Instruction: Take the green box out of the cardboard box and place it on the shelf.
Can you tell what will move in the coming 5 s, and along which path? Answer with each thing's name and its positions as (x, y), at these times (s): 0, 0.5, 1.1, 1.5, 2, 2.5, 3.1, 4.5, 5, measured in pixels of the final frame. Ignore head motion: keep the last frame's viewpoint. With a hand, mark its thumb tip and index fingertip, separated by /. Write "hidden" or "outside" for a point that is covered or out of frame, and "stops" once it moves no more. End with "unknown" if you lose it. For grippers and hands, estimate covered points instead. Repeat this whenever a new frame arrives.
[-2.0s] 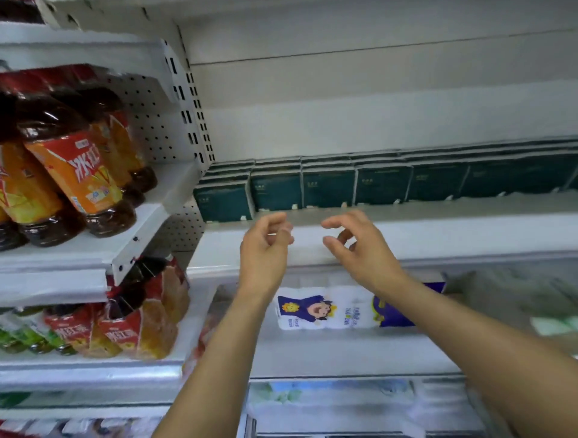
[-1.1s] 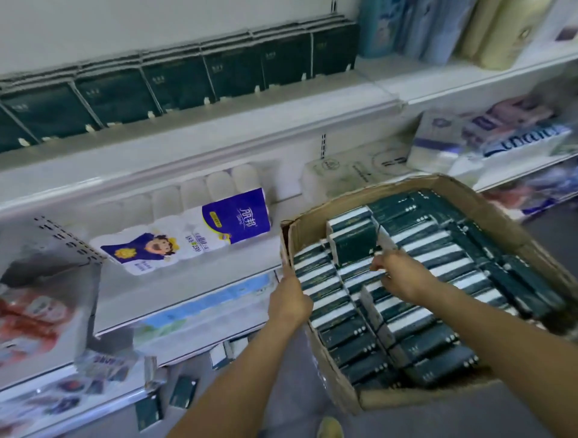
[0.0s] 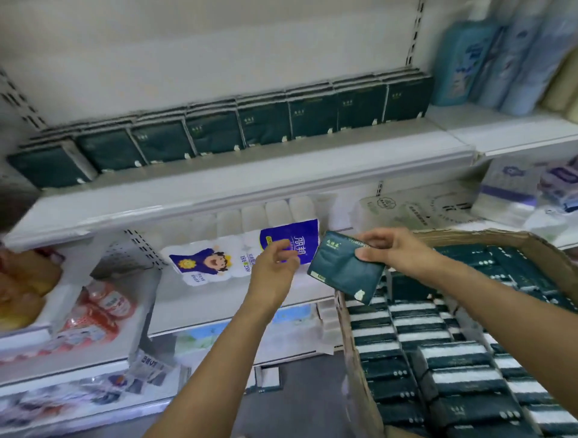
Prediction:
green tissue box: (346, 266) (156, 175) (108, 158) stops
green tissue box: hidden hidden hidden hidden hidden hidden (442, 356) (213, 171) (160, 150)
left hand: (294, 257)/(292, 243) (81, 183)/(79, 167) (56, 166)/(47, 137) (58, 165)/(49, 138) (126, 168)/(131, 152) (328, 276)/(323, 259) (363, 331)/(360, 294) (142, 182)/(149, 165) (109, 157)/(103, 128)
right hand: (357, 255)/(353, 244) (159, 170)/(158, 149) (107, 147)/(101, 133) (107, 145)/(105, 132) (170, 167)/(166, 166) (358, 249)/(352, 246) (471, 355)/(433, 333) (215, 164)/(214, 147) (151, 142)/(152, 129)

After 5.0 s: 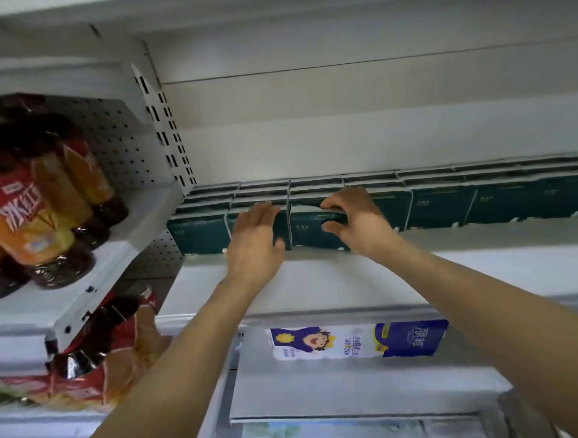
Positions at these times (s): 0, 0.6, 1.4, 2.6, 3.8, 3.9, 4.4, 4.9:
green tissue box: hidden hidden hidden outside (385, 224) (381, 222) stops
left hand: (277, 236)/(274, 203) (282, 231)/(276, 200) outside outside (346, 229)/(340, 196) (344, 230)/(340, 197) (342, 229)/(336, 197) (506, 320)/(507, 294)
right hand: (322, 222)/(322, 208) (323, 221)/(320, 187) outside outside (400, 213)/(395, 200) (392, 211)/(390, 204) (395, 213)/(391, 197) (548, 293)/(535, 277)

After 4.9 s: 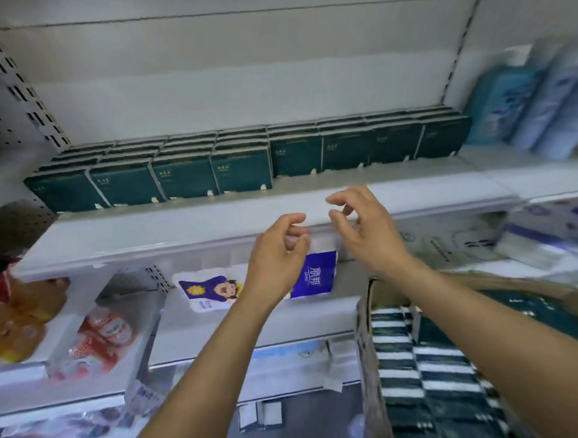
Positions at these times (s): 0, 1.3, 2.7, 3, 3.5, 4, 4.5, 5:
green tissue box: hidden outside (333, 174) (304, 164) (298, 164) stops
left hand: (303, 235)/(307, 215) (418, 430)/(415, 385) (283, 181)/(277, 160) (253, 173)/(255, 141) (257, 174)/(255, 146) (341, 224)/(343, 205) (395, 352)/(386, 331) (391, 355)/(378, 315)
right hand: (333, 211)/(327, 201) outside/(506, 421) (356, 169)/(366, 148) (322, 156)/(330, 140) (314, 156)/(323, 140) (376, 207)/(375, 194) (460, 326)/(455, 315) (463, 341)/(453, 305)

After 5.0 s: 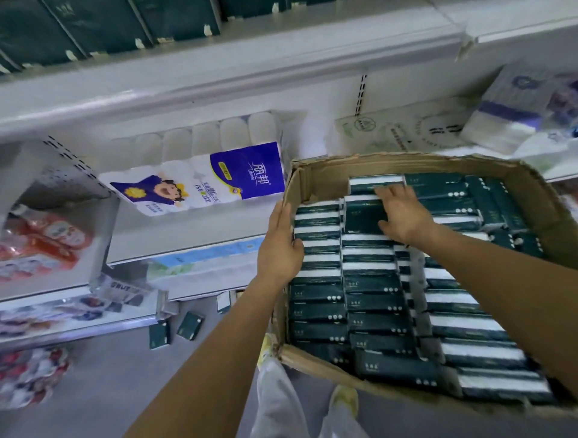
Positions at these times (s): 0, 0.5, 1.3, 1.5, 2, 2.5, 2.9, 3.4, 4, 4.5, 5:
green tissue box: (368, 214) (360, 224) (274, 25) outside outside outside stops
green tissue box: (376, 184) (376, 184) (376, 184) (376, 184) (376, 184) (376, 184) (376, 184) (371, 187) (353, 197) (349, 150) outside
left hand: (296, 235)/(287, 198) (297, 238)/(286, 203) (187, 57)/(177, 18) (158, 9)/outside (173, 4)/outside (176, 2)/outside (282, 71)/(300, 70) (304, 214)/(297, 175) (306, 208)/(304, 195) (291, 164)/(302, 155) outside
right hand: (381, 222)/(380, 188) (371, 225)/(373, 217) (288, 13)/outside outside outside outside (316, 35)/(314, 33) (378, 192)/(377, 166) (363, 188)/(363, 182) (368, 137)/(366, 127) outside

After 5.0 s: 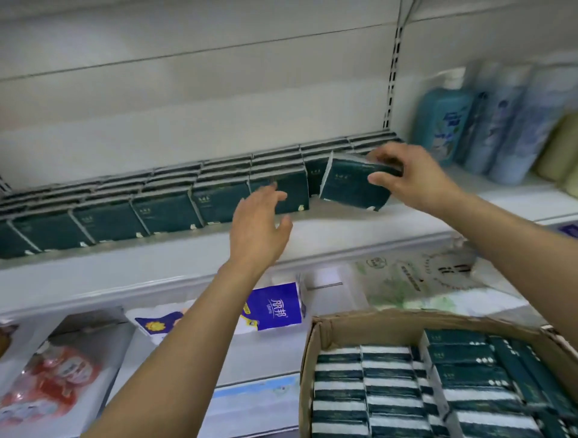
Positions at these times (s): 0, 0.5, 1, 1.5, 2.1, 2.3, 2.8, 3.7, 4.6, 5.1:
green tissue box: (358, 182) (335, 184) stops
green tissue box: hidden hidden hidden hidden outside outside outside outside (423, 178) (388, 174)
left hand: (284, 215)/(283, 194) (287, 201)/(283, 178) (297, 208)/(298, 190) (325, 353)/(327, 339) outside outside outside outside/(338, 436) (355, 200)/(353, 180) (344, 194)/(351, 171)
right hand: (369, 177)/(366, 163) (342, 173)/(337, 159) (351, 182)/(343, 165) (382, 315)/(368, 303) outside outside outside outside/(428, 427) (444, 172)/(445, 157) (406, 170)/(411, 157)

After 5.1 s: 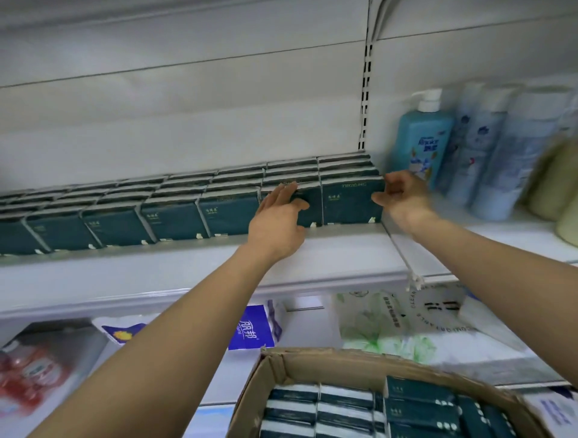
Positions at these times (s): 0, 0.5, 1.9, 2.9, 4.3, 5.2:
left hand: (295, 221)/(307, 196) (306, 228)/(316, 208) outside outside outside outside
right hand: (372, 198)/(379, 184) (383, 215)/(390, 197) outside outside outside outside

